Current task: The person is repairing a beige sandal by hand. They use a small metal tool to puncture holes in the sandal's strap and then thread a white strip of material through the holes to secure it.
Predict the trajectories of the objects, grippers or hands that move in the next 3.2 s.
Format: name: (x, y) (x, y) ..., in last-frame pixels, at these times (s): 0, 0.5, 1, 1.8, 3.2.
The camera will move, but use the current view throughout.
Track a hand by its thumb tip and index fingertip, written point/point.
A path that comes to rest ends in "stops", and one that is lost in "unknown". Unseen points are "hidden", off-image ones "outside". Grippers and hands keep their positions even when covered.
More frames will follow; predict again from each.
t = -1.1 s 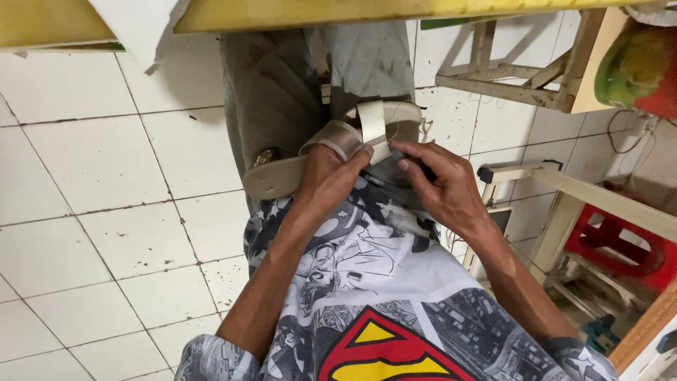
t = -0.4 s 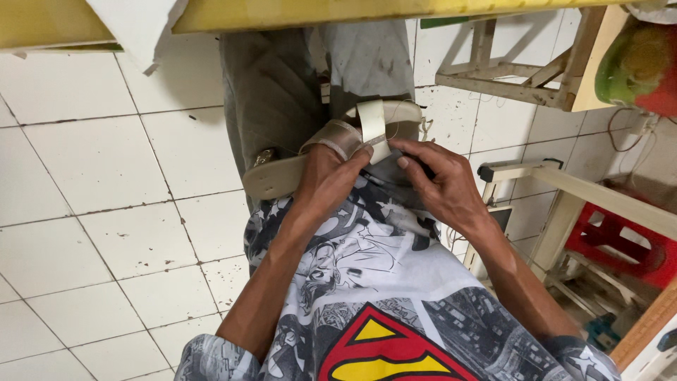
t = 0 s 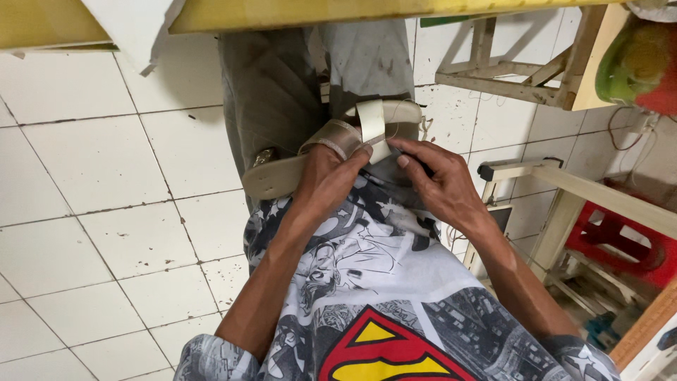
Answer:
left hand: (374, 144)/(373, 143) (381, 138)/(377, 155) (375, 146)/(370, 165) (383, 138)/(376, 157) (366, 146)/(365, 136)

